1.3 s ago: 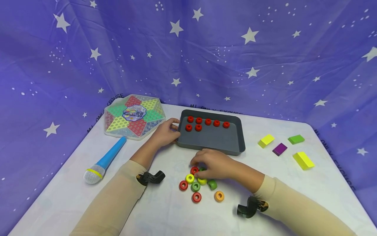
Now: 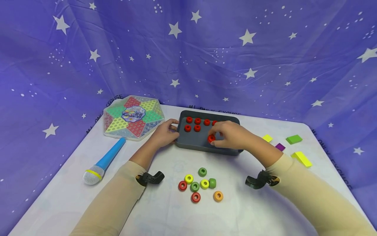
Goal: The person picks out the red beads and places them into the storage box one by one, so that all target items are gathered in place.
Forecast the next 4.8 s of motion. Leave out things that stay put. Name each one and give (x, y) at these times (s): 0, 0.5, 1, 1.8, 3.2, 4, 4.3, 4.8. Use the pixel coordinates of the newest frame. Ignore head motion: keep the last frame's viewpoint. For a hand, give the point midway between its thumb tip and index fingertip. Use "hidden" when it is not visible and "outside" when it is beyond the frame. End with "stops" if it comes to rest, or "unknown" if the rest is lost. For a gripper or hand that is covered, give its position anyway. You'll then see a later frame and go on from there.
red bead: (211, 138) (209, 128) (208, 127) (207, 130) stops
red bead: (183, 186) (183, 186) (183, 186) (183, 186) (182, 185) (205, 150) (218, 135) (221, 130)
right hand: (212, 142) (211, 128) (210, 128) (207, 130) (179, 192) (204, 154) (217, 138) (221, 131)

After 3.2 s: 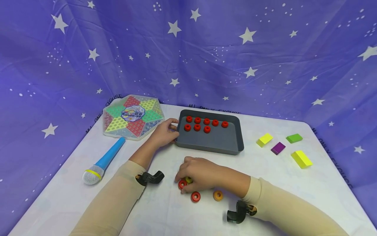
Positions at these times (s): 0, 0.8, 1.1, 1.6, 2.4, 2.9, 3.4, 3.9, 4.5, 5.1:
red bead: (182, 185) (205, 149) (218, 134) (221, 129) (216, 130) stops
red bead: (196, 197) (196, 197) (196, 197) (196, 197) (196, 197) (196, 197) (196, 197) (196, 201) (216, 166) (229, 135)
right hand: (179, 191) (204, 153) (217, 137) (221, 130) (216, 132) (209, 155) (200, 201) (197, 206) (217, 171) (229, 139)

